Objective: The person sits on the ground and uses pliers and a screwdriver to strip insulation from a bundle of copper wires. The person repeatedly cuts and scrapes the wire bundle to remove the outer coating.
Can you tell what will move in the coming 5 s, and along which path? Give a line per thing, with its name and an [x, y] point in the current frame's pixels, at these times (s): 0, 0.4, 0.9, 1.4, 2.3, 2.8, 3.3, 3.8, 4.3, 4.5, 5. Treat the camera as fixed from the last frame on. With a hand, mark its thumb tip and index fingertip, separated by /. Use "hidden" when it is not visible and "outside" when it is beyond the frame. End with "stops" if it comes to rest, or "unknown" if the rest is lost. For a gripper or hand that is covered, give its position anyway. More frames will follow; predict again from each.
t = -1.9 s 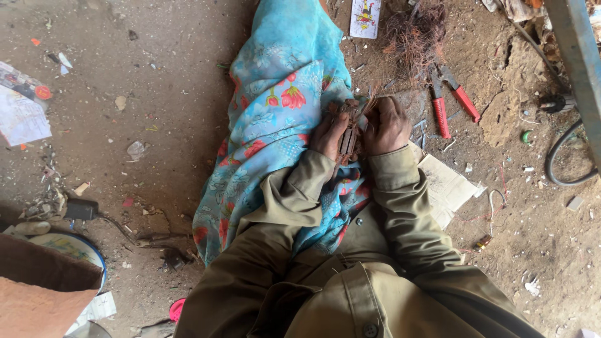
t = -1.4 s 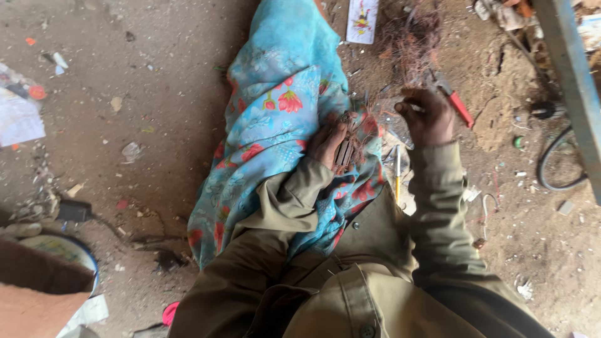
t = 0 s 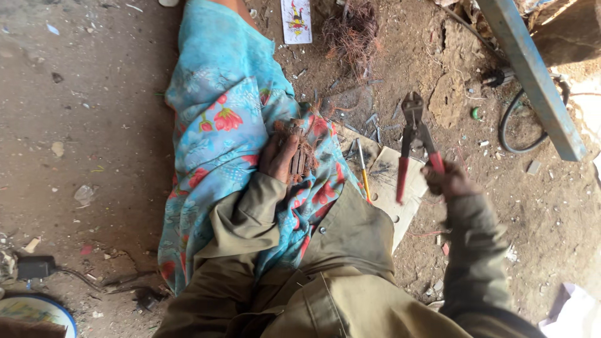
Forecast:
motor armature with copper wire windings: [300, 155] [298, 147] [304, 149] [294, 149] [301, 150] [296, 150] [284, 162] [284, 162] [285, 163] [287, 160] [294, 159]
red-handled cutting pliers: [417, 146] [340, 121] [328, 135] [344, 190] [339, 184] [340, 184] [334, 190] [335, 189] [332, 184] [326, 187] [326, 189]
left hand: [290, 141]/[294, 137] [316, 167]/[300, 128] [322, 173]/[306, 136] [284, 160]/[287, 143] [291, 162]/[292, 146] [296, 145]/[287, 145] [292, 158]/[293, 141] [293, 155]/[294, 137] [300, 158]/[300, 143] [298, 154]/[297, 140] [287, 148]/[290, 135]
right hand: [422, 169]/[421, 169] [344, 155]/[351, 164] [337, 190]/[332, 165] [364, 232]/[361, 214] [358, 229]/[356, 203] [361, 229]/[360, 206] [363, 222]/[364, 210] [360, 222]/[363, 211] [353, 205]/[356, 193] [344, 207]/[356, 177] [338, 212]/[347, 188]

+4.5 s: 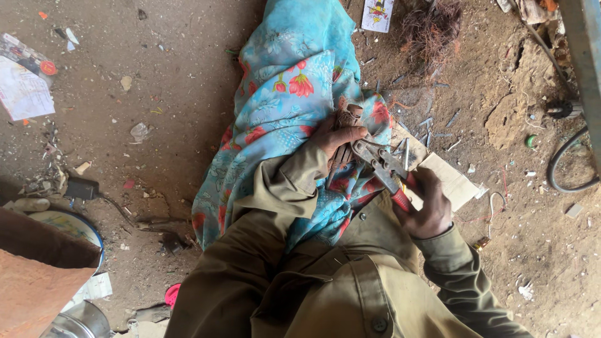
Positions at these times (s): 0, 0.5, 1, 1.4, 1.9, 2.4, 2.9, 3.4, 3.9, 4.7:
motor armature with copper wire windings: [345, 137] [351, 138] [351, 137] [346, 132] [362, 137] [342, 133] [331, 129] [332, 128] [332, 134] [326, 125]
red-handled cutting pliers: [388, 171] [383, 174] [382, 176] [383, 176] [390, 189] [370, 183] [373, 164] [369, 169] [367, 181] [359, 181]
left hand: [359, 134]/[359, 121] [348, 126]/[353, 114] [358, 126]/[361, 118] [349, 120]/[352, 110] [371, 138]/[367, 123] [324, 113]/[347, 117] [303, 109]/[323, 106] [330, 110]/[328, 98] [320, 114]/[326, 101] [316, 106]/[322, 94]
right hand: [393, 197]/[414, 170] [383, 201]/[398, 179] [371, 202]/[374, 184] [381, 205]/[380, 198] [382, 215]/[388, 229] [363, 220]/[362, 227] [364, 205]/[382, 191] [378, 211]/[390, 196] [379, 239]/[363, 209] [364, 235]/[350, 202]

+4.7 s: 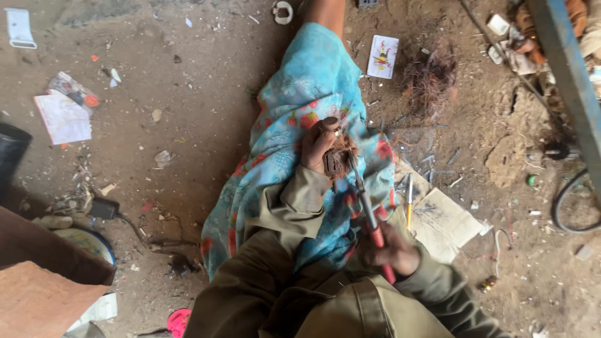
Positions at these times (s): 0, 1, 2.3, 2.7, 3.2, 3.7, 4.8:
motor armature with copper wire windings: [336, 153] [351, 154] [346, 147] [338, 142] [330, 136] [343, 148] [346, 158]
red-handled cutting pliers: [367, 207] [393, 206] [398, 199] [429, 202] [419, 192] [427, 183] [394, 201]
left hand: [327, 136]/[332, 126] [361, 140]/[356, 143] [355, 240]/[348, 198] [368, 151]/[365, 109] [316, 87]/[323, 99] [341, 141]/[350, 111] [355, 125]/[357, 126]
right hand: [372, 259]/[358, 227] [404, 239]/[414, 237] [407, 224]/[395, 222] [425, 240]/[426, 232] [413, 215]/[425, 210] [428, 233]/[418, 189] [407, 241]/[389, 212]

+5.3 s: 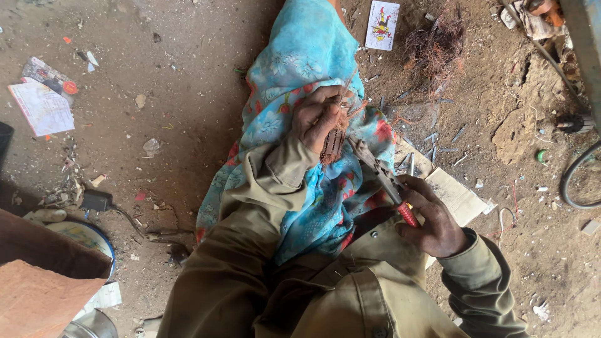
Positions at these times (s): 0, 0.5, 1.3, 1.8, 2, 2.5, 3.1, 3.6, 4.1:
motor armature with copper wire windings: [333, 137] [338, 136] [348, 124] [345, 133] [353, 120] [351, 128] [344, 121] [326, 117] [334, 69]
red-handled cutting pliers: [389, 184] [381, 178] [377, 177] [387, 177] [395, 172] [386, 179] [393, 181] [479, 141] [461, 144]
left hand: [335, 109]/[342, 115] [345, 122]/[346, 125] [356, 131]/[355, 124] [349, 119]/[331, 77] [360, 133]/[342, 101] [339, 111]/[343, 135] [327, 106]/[331, 111] [318, 122]/[337, 99] [343, 81]/[349, 50]
right hand: [404, 232]/[394, 200] [401, 226]/[401, 193] [403, 218]/[400, 194] [407, 221]/[405, 197] [414, 219]/[415, 193] [416, 226]/[401, 201] [408, 219]/[401, 192] [460, 164]/[475, 155] [415, 196]/[418, 196]

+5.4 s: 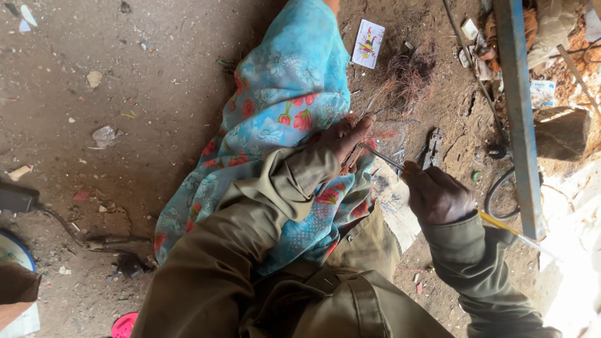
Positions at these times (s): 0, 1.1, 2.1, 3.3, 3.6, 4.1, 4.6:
motor armature with copper wire windings: [355, 146] [353, 137] [343, 129] [355, 134] [346, 134] [357, 138] [348, 134]
yellow-handled screwdriver: [406, 170] [399, 161] [367, 157] [372, 151] [389, 168] [397, 159] [363, 156]
left hand: [369, 124]/[361, 134] [345, 100]/[348, 112] [334, 96]/[327, 92] [333, 99]/[357, 102] [329, 98]/[338, 123] [350, 113]/[351, 111] [339, 97]/[334, 102]
right hand: [407, 174]/[407, 164] [404, 167]/[403, 154] [366, 163]/[358, 159] [375, 158]/[365, 162] [393, 170]/[391, 169] [404, 163]/[406, 159] [368, 162]/[360, 162]

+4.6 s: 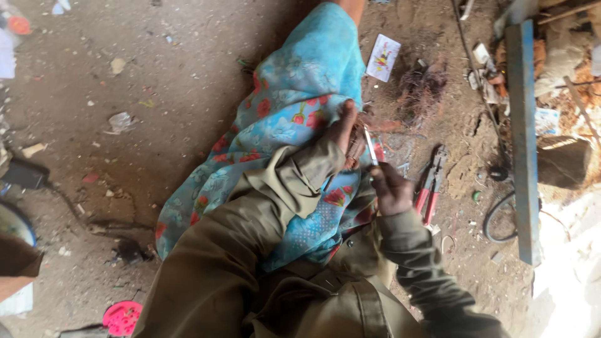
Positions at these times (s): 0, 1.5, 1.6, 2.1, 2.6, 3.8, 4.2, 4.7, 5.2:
motor armature with copper wire windings: [357, 141] [361, 136] [362, 138] [358, 137] [355, 141] [348, 131] [350, 129] [357, 138] [359, 149]
yellow-handled screwdriver: [375, 162] [410, 146] [405, 143] [422, 160] [402, 161] [370, 173] [379, 163] [390, 157] [435, 121]
left hand: [353, 104]/[344, 109] [360, 122]/[357, 113] [363, 120]/[363, 123] [342, 139]/[354, 106] [352, 142]/[354, 104] [328, 95]/[346, 112] [332, 100]/[347, 114] [349, 119]/[340, 102] [347, 145]/[360, 113]
right hand: [376, 170]/[367, 168] [392, 142]/[391, 141] [389, 136]/[390, 135] [392, 150]/[401, 141] [379, 152]/[379, 147] [375, 180]/[368, 182] [353, 157]/[367, 150] [373, 155]/[369, 154] [425, 115]/[418, 120]

